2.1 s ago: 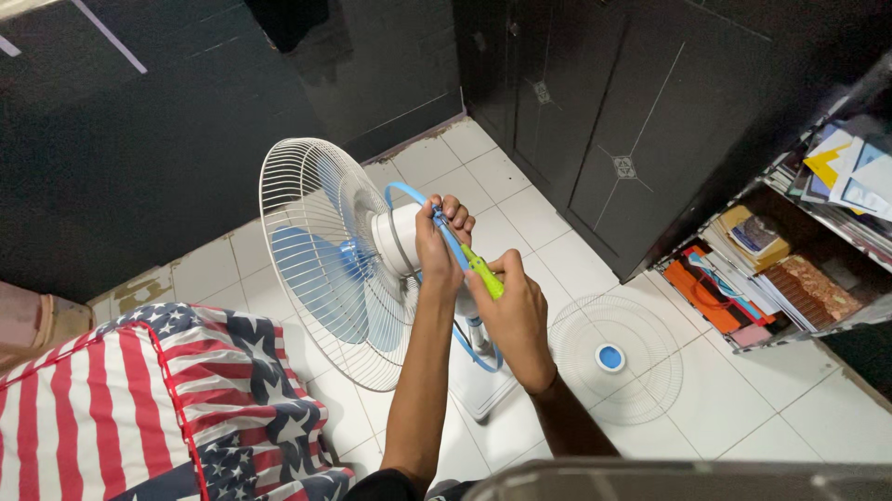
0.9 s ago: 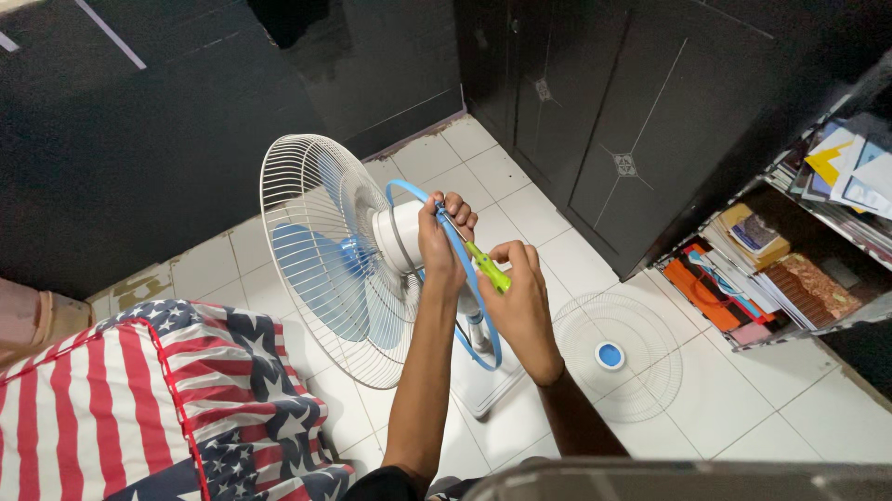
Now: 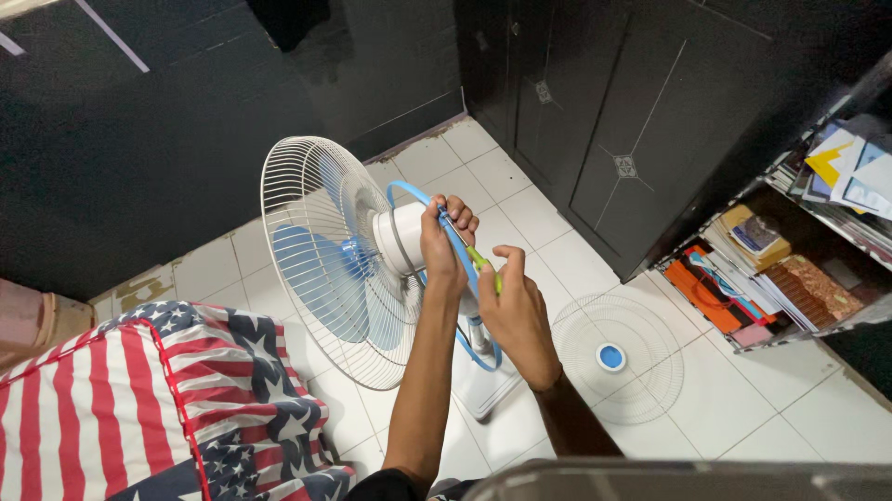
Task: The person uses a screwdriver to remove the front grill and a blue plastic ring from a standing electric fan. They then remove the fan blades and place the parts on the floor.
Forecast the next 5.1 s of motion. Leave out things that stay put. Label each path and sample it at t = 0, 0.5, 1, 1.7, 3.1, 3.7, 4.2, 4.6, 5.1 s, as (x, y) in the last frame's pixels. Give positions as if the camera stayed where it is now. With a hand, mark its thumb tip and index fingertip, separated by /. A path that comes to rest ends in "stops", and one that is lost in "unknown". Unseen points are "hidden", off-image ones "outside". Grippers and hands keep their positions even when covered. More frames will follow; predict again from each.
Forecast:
right hand: (484, 273)/(498, 257) (480, 274)/(493, 254) (476, 273)/(490, 280) (474, 274)/(497, 261) (469, 274)/(490, 262) (471, 276)/(488, 276) (484, 269)/(489, 267) (475, 276)/(492, 269) (474, 269)/(482, 269)

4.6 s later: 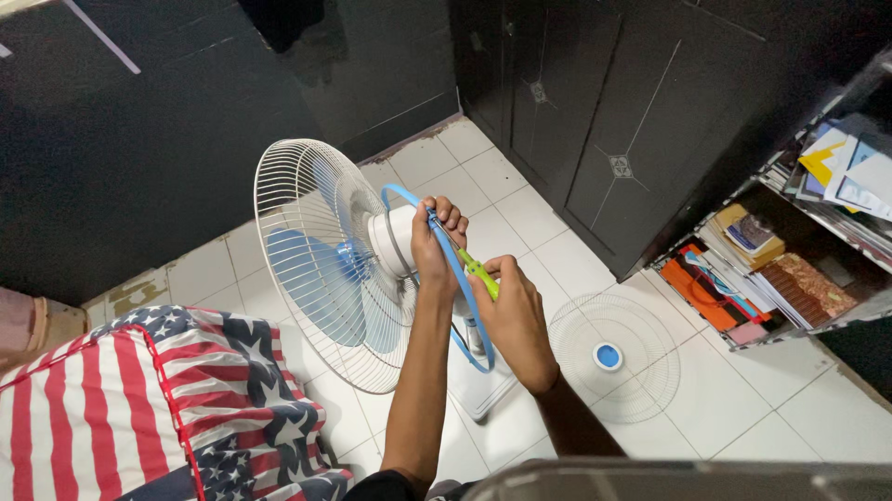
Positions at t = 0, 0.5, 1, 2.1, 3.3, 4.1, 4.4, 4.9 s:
green-handled screwdriver: (472, 264) (467, 262) (471, 268) (476, 276) (540, 241) (506, 231) (504, 232) (528, 231)
blue plastic ring: (461, 281) (462, 279) (462, 277) (466, 281) (488, 364) (458, 381) (456, 398) (461, 365)
left hand: (420, 204)/(431, 208) (422, 204)/(434, 210) (425, 206)/(437, 211) (424, 203)/(436, 209) (457, 208)/(468, 213) (468, 229)/(484, 231) (463, 232)/(482, 231) (465, 236)/(477, 233)
right hand: (472, 277)/(489, 271) (471, 270)/(479, 271) (459, 279)/(485, 267) (461, 284)/(479, 292) (513, 248)/(523, 254) (478, 239)/(477, 243) (479, 239)/(480, 251) (491, 235)/(493, 232)

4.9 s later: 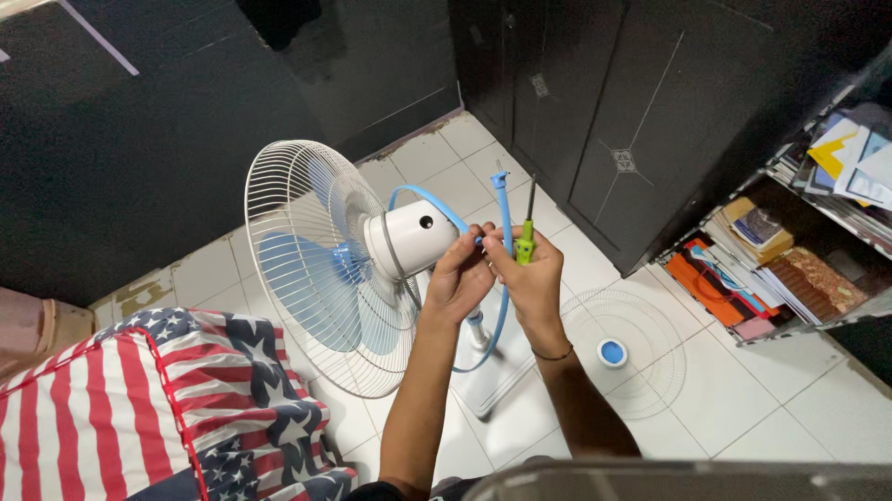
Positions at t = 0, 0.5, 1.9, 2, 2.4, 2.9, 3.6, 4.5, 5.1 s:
green-handled screwdriver: (527, 234) (511, 236) (528, 241) (520, 248) (504, 283) (528, 321) (585, 471) outside outside
blue plastic ring: (460, 370) (481, 337) (449, 367) (440, 364) (415, 377) (386, 476) outside outside outside
small metal screw: (499, 166) (464, 186) (504, 173) (495, 180) (476, 221) (492, 265) (545, 424) hidden hidden
left hand: (464, 239)/(475, 236) (471, 236)/(491, 232) (406, 229)/(414, 202) (385, 176)/(388, 160) (263, 138)/(254, 124) (175, 335)/(177, 321) outside (533, 494)/(525, 491) (530, 483)/(523, 484)
right hand: (489, 238)/(492, 234) (483, 244)/(482, 235) (493, 252)/(494, 253) (487, 258)/(489, 259) (470, 296)/(472, 294) (491, 339)/(491, 337) (559, 491)/(558, 490) outside outside

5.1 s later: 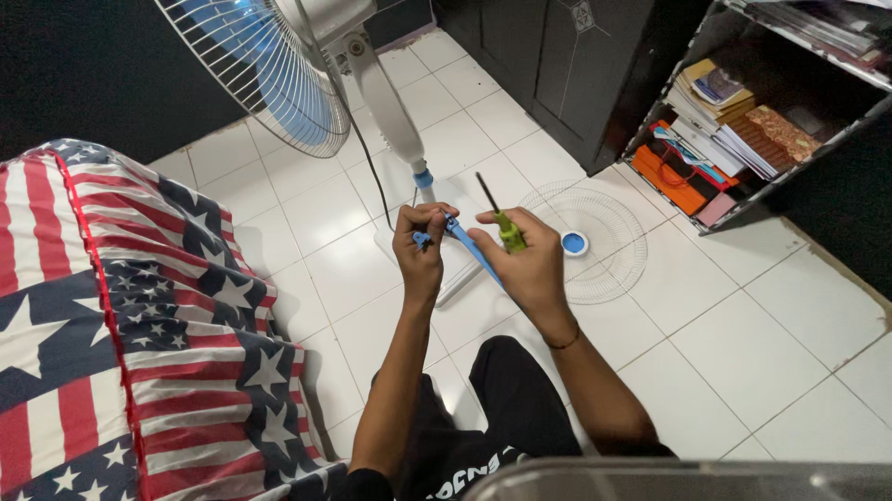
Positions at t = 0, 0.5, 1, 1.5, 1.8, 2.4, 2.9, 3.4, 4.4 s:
green-handled screwdriver: (503, 223) (481, 218) (484, 220) (472, 234) (472, 242) (492, 231) (482, 239) (541, 224) (599, 228)
blue plastic ring: (481, 259) (439, 246) (532, 360) (512, 387) (517, 367) (455, 474) (430, 394) (449, 400) (506, 281)
left hand: (441, 214)/(436, 221) (453, 220)/(448, 227) (454, 222)/(448, 228) (447, 223)/(443, 228) (448, 218)/(440, 222) (453, 235)/(454, 240) (468, 235)/(466, 242) (440, 227)/(446, 228) (477, 189)/(481, 199)
right hand: (473, 234)/(484, 222) (463, 228)/(475, 230) (466, 239)/(476, 238) (459, 246)/(476, 250) (464, 257)/(475, 259) (472, 239)/(474, 232) (477, 244)/(473, 234) (518, 229)/(516, 227) (587, 230)/(588, 232)

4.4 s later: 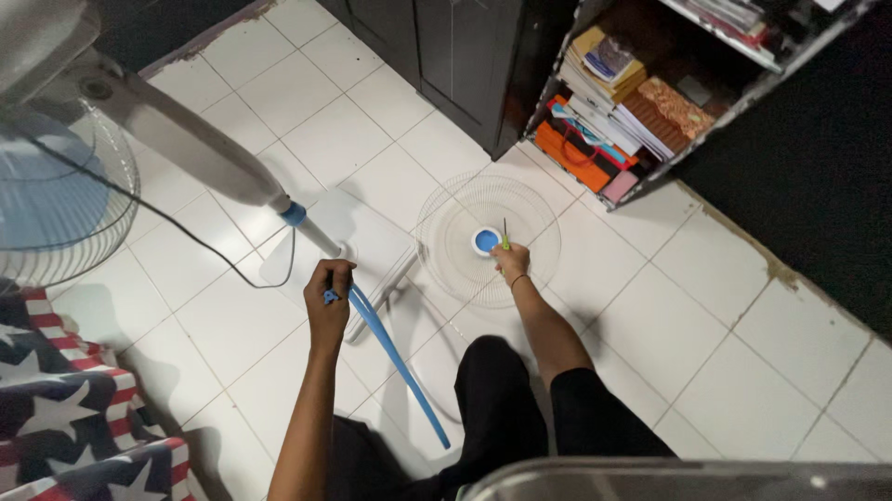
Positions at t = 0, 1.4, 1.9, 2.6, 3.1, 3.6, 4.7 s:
green-handled screwdriver: (505, 241) (526, 293) (548, 321) (539, 397) (596, 291) (615, 270) (555, 289)
blue plastic ring: (400, 365) (489, 382) (508, 411) (501, 419) (508, 341) (516, 320) (488, 305)
left hand: (343, 262)/(353, 270) (400, 207)/(405, 216) (430, 184)/(426, 195) (412, 179)/(401, 184) (404, 228)/(373, 216) (444, 324)/(428, 317) (413, 333)/(409, 328)
right hand: (493, 245)/(495, 247) (526, 298)/(511, 294) (537, 329)/(533, 320) (525, 404)/(524, 404) (582, 288)/(581, 289) (602, 266)/(604, 262) (550, 298)/(551, 286)

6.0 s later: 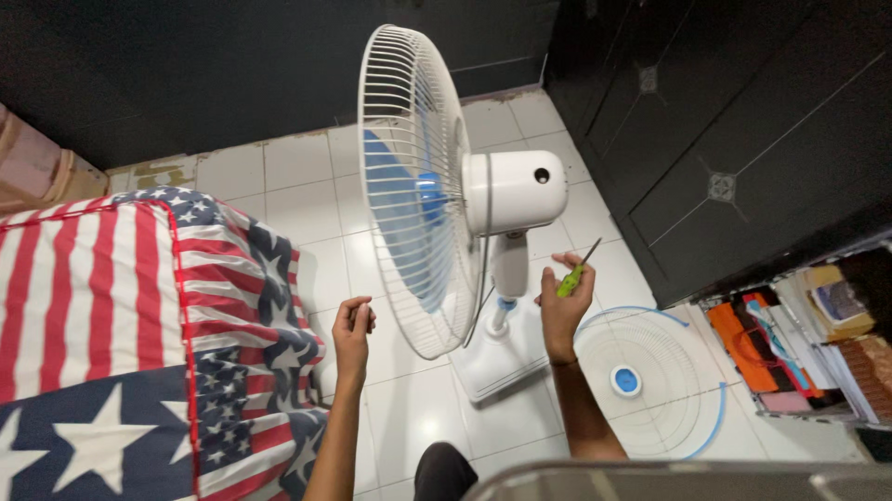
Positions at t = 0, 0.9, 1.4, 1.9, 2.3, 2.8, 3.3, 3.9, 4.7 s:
green-handled screwdriver: (574, 276) (562, 265) (532, 278) (524, 275) (508, 253) (579, 309) (600, 350) (626, 276) (642, 262)
white standing fan with blue blades: (464, 209) (464, 209) (451, 204) (448, 214) (447, 200) (445, 203) (442, 244) (452, 240) (460, 224)
left hand: (364, 307)/(371, 302) (485, 310)/(464, 259) (510, 287)/(479, 241) (490, 279)/(482, 247) (486, 265)/(460, 246) (443, 271)/(435, 245) (284, 224)/(292, 190) (283, 266)/(311, 236) (283, 234)/(326, 212)
right hand: (546, 270)/(565, 256) (545, 269)/(545, 246) (516, 282)/(528, 254) (508, 277)/(515, 256) (497, 253)/(494, 242) (569, 298)/(574, 285) (576, 336)/(590, 314) (611, 266)/(604, 257) (627, 252)/(614, 249)

